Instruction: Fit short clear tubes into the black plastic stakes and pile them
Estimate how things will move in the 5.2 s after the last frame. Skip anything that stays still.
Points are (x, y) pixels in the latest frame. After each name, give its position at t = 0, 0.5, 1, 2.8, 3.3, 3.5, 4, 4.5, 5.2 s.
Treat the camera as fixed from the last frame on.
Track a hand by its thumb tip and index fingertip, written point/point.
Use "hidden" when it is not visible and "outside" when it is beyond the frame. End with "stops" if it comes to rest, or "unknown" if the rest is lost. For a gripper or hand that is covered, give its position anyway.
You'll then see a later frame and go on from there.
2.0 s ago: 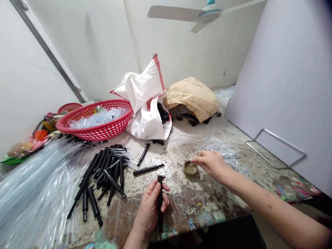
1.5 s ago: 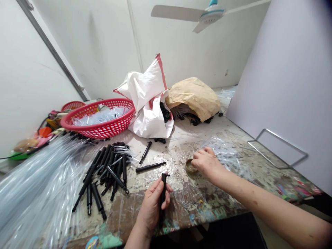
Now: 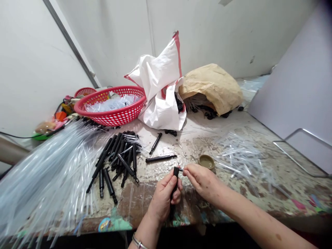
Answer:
black plastic stake: (173, 192) (160, 186) (112, 159) hidden hidden hidden hidden hidden hidden
short clear tube: (183, 171) (166, 163) hidden hidden hidden hidden hidden hidden hidden
black plastic stake: (161, 158) (161, 158) (160, 160) (174, 187) (172, 189) (171, 190) (170, 190) (171, 190) (172, 185)
left hand: (177, 176)/(181, 175) (161, 173)/(162, 166) (122, 150)/(112, 143) (177, 175)/(173, 163) (176, 178)/(175, 167) (176, 178)/(173, 165) (175, 178)/(172, 166) (175, 178)/(176, 169) (178, 179)/(176, 167)
right hand: (185, 171)/(187, 180) (177, 161)/(174, 166) (168, 162)/(167, 162) (209, 158)/(209, 163) (189, 168)/(187, 170) (189, 168)/(187, 170) (188, 168)/(186, 170) (187, 169)/(186, 171) (182, 168)/(182, 176)

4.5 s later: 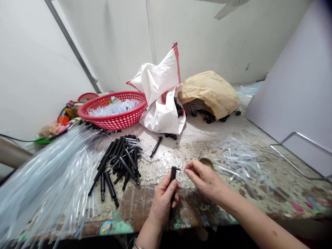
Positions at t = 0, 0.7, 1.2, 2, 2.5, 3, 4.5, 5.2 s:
black plastic stake: (156, 147) (156, 147) (156, 147) (163, 150) (168, 184) (171, 184) (170, 190) (169, 190)
short clear tube: hidden hidden hidden hidden hidden (234, 138) (181, 167) (180, 168)
right hand: (187, 171)/(187, 173) (183, 170)/(183, 178) (220, 149)/(216, 154) (161, 153)/(159, 152) (218, 155)/(218, 161) (235, 139)/(234, 142) (185, 167)/(184, 171) (184, 169)/(183, 172)

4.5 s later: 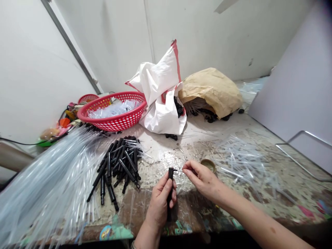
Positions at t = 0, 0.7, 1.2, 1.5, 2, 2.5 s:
black plastic stake: (170, 194) (169, 194) (171, 195) (169, 193) (117, 163) hidden
left hand: (172, 180)/(175, 174) (172, 181)/(174, 173) (176, 182)/(179, 180) (174, 180)/(178, 179) (121, 160)/(120, 152) (69, 221)/(71, 207)
right hand: (185, 171)/(185, 174) (184, 172)/(183, 175) (183, 173)/(186, 182) (180, 172)/(182, 181) (192, 210)/(183, 196) (173, 218)/(164, 215)

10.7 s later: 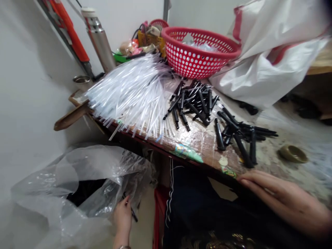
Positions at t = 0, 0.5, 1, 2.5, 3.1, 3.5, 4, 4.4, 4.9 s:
black plastic stake: (130, 207) (164, 182) (223, 138) (256, 147) (252, 150) (257, 151) (251, 150) (256, 148) (256, 147)
short clear tube: hidden hidden hidden (317, 134) outside (330, 132) (308, 137) (282, 135) (278, 133)
right hand: (242, 186)/(237, 184) (264, 172)/(251, 165) (253, 146)/(242, 138) (330, 132)/(321, 131) outside (310, 144)/(304, 148) (323, 140)/(311, 143) (294, 136)/(285, 141) (290, 136)/(283, 140)

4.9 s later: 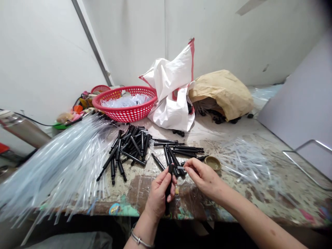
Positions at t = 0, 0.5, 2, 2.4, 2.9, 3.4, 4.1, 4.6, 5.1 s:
black plastic stake: (169, 188) (168, 189) (118, 159) (121, 158) hidden hidden hidden hidden hidden
short clear tube: (181, 167) (180, 168) (129, 146) (129, 145) hidden hidden hidden hidden hidden
black plastic stake: (159, 164) (159, 164) (159, 164) (161, 165) (173, 166) (182, 177) (185, 184) stops
short clear tube: hidden hidden hidden hidden hidden (229, 152) (217, 153) (207, 159) (196, 165)
left hand: (171, 174)/(175, 167) (170, 175)/(174, 168) (123, 151)/(124, 149) (126, 152)/(121, 144) (168, 171)/(166, 155) (186, 174)/(183, 168) (187, 176)/(183, 165) (186, 177)/(181, 165) (185, 176)/(183, 166)
right hand: (186, 167)/(186, 171) (185, 168)/(185, 171) (193, 178)/(188, 182) (165, 168)/(166, 169) (178, 168)/(171, 166) (232, 152)/(229, 153) (222, 153)/(217, 154) (216, 159)/(216, 165) (202, 167)/(198, 168)

